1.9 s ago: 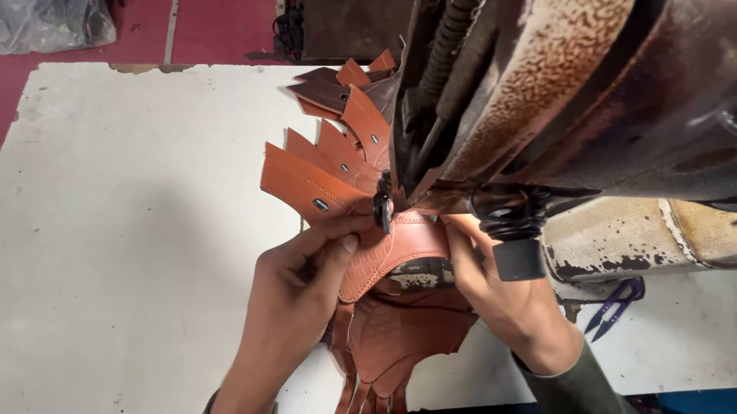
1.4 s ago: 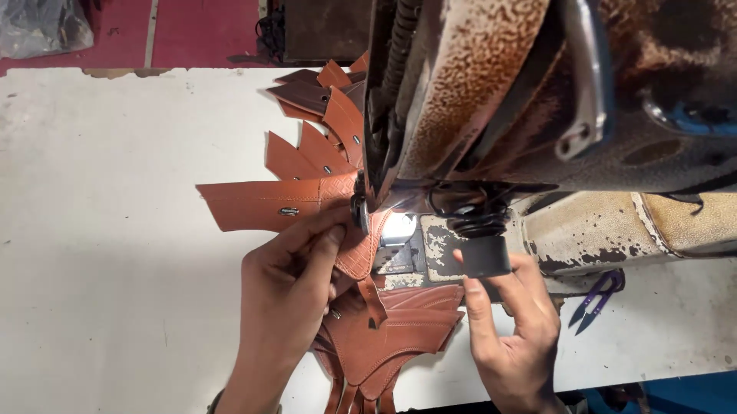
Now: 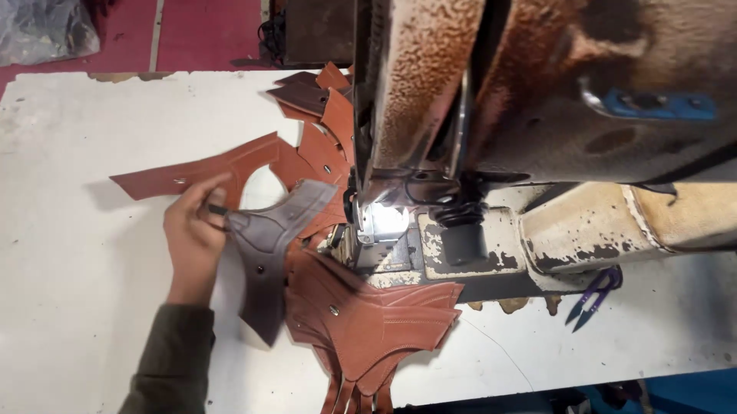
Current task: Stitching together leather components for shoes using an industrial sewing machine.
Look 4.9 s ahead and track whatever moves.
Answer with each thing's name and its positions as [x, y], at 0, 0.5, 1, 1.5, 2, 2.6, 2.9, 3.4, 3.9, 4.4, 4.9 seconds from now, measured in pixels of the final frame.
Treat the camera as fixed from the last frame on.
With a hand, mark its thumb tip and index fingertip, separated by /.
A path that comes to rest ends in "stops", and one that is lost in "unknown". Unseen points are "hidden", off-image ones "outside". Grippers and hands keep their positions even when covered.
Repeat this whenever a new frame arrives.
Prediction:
tan leather sandal upper: [228, 176] [228, 212] stops
dark brown leather sandal upper: [271, 230] [270, 236] [228, 251] stops
tan leather sandal upper: [366, 322] [366, 322] [350, 337] [312, 294] [326, 207] [324, 184] [298, 225] [326, 262] [356, 262] [357, 221] [342, 213]
left hand: [212, 192]/[218, 177] [267, 267]/[231, 214] [377, 399]/[373, 361] [322, 287]/[283, 234] [345, 204]/[349, 189] [331, 199]/[345, 193] [317, 233]/[340, 205] [357, 294]/[353, 248] [334, 240]/[338, 204] [328, 215]/[340, 200] [324, 214]/[332, 194]

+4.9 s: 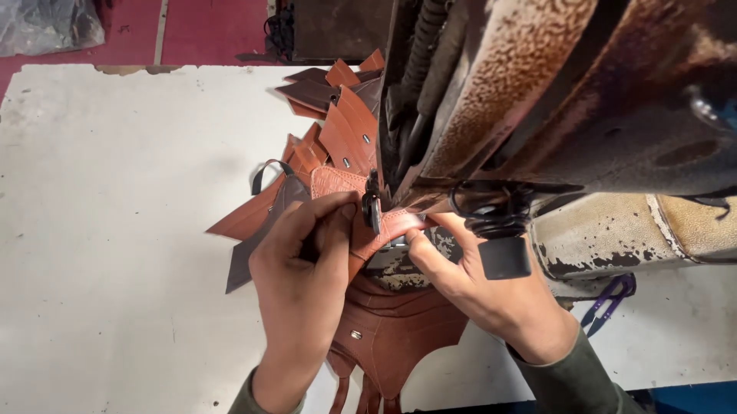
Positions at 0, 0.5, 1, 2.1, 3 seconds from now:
tan leather sandal upper: [359, 219] [363, 246] [362, 245] [370, 217] [343, 212]
left hand: [340, 219]/[347, 198] [358, 277]/[353, 232] [359, 275]/[353, 233] [351, 192]/[361, 184] [355, 238]/[362, 213]
right hand: [422, 256]/[405, 235] [401, 295]/[401, 236] [403, 301]/[404, 240] [411, 273]/[412, 220] [506, 259]/[509, 236]

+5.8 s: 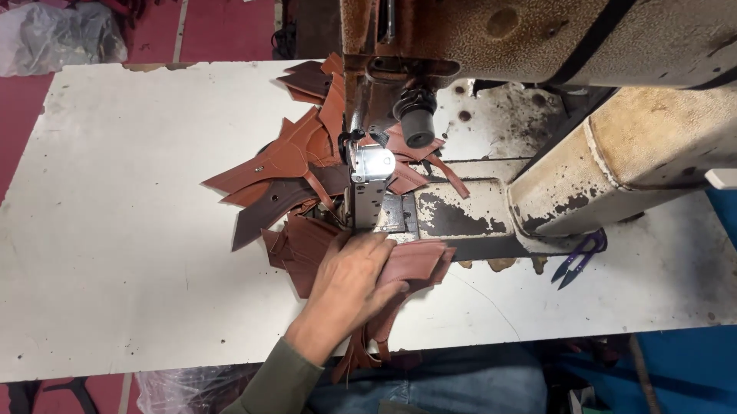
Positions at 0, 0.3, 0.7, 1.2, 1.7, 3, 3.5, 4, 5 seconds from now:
tan leather sandal upper: [374, 267] [354, 257] [316, 232] [312, 126] [315, 117] [309, 160] [315, 172] [327, 152] [316, 128]
left hand: [398, 291]/[388, 245] [394, 276]/[363, 227] [333, 255]/[309, 242] [325, 131]/[331, 114] [328, 115]/[335, 105] [316, 178]/[327, 163] [309, 158]/[305, 124] [309, 142]/[322, 121] [315, 147]/[324, 128]

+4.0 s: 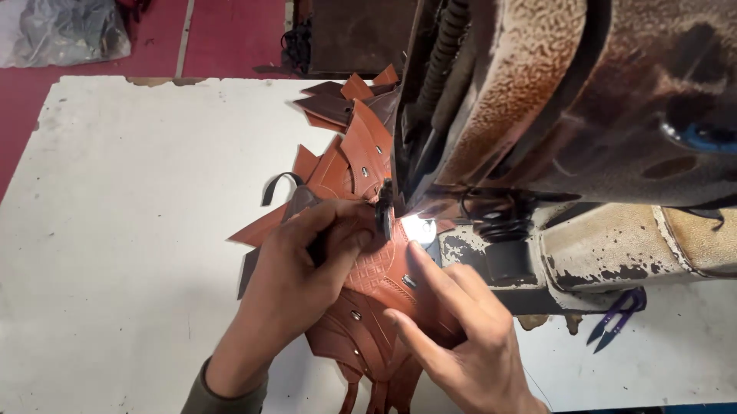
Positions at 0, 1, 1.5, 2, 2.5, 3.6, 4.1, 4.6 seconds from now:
dark brown leather sandal upper: [299, 204] [299, 204] [299, 204] [299, 204] [299, 204] [299, 204] [276, 248] [247, 230]
tan leather sandal upper: [380, 265] [364, 226] [375, 233] [379, 217] [374, 235] [361, 189] [208, 171] [290, 148]
left hand: [352, 240]/[367, 210] [358, 242]/[367, 213] [372, 256]/[364, 217] [356, 210]/[359, 193] [365, 248]/[371, 220] [374, 213]/[386, 198] [212, 187]/[225, 178] [341, 207]/[316, 157]
right hand: [394, 319]/[418, 242] [423, 246]/[400, 218] [412, 284]/[414, 229] [403, 271]/[414, 215] [500, 267]/[490, 254] [730, 341]/[702, 308] unknown

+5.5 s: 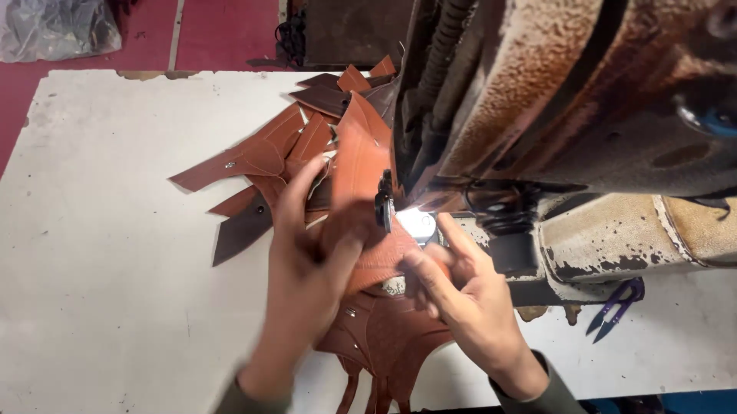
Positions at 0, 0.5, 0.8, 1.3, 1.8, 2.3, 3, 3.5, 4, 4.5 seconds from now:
tan leather sandal upper: [363, 236] [358, 208] [357, 202] [349, 181] [338, 192] [328, 239] [363, 259] [367, 219] [359, 202] [365, 221]
left hand: [359, 235]/[325, 168] [362, 204]/[375, 181] [363, 199]/[374, 181] [362, 183]/[371, 176] [341, 188]/[355, 187] [335, 246]/[348, 230] [350, 244]/[352, 211] [344, 207]/[357, 196] [341, 207]/[361, 197] [369, 249]/[360, 200]
right hand: [419, 262]/[437, 209] [389, 285]/[400, 242] [387, 287]/[397, 257] [404, 272]/[389, 225] [433, 256]/[395, 213] [440, 258]/[393, 203] [397, 305]/[410, 242] [403, 260]/[413, 198] [426, 229]/[407, 202] [407, 277]/[410, 225]

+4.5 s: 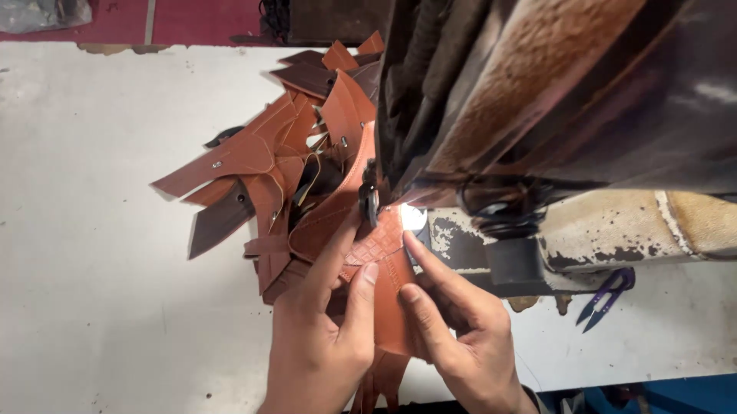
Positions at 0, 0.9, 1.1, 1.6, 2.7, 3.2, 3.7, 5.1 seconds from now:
tan leather sandal upper: [363, 239] [384, 216] [383, 209] [371, 221] [359, 188] [244, 176] [254, 215] hidden
tan leather sandal upper: [378, 331] [378, 331] [378, 331] [378, 331] [378, 331] [378, 331] [384, 344] [348, 218]
left hand: [366, 270]/[357, 212] [360, 184]/[359, 139] [356, 188]/[370, 176] [353, 235]/[369, 209] [378, 228]/[388, 204] [234, 201]/[248, 180] [397, 388]/[382, 338] [371, 194]/[376, 194]
right hand: [408, 298]/[412, 238] [400, 286]/[419, 223] [435, 260]/[433, 213] [504, 245]/[514, 218] unknown

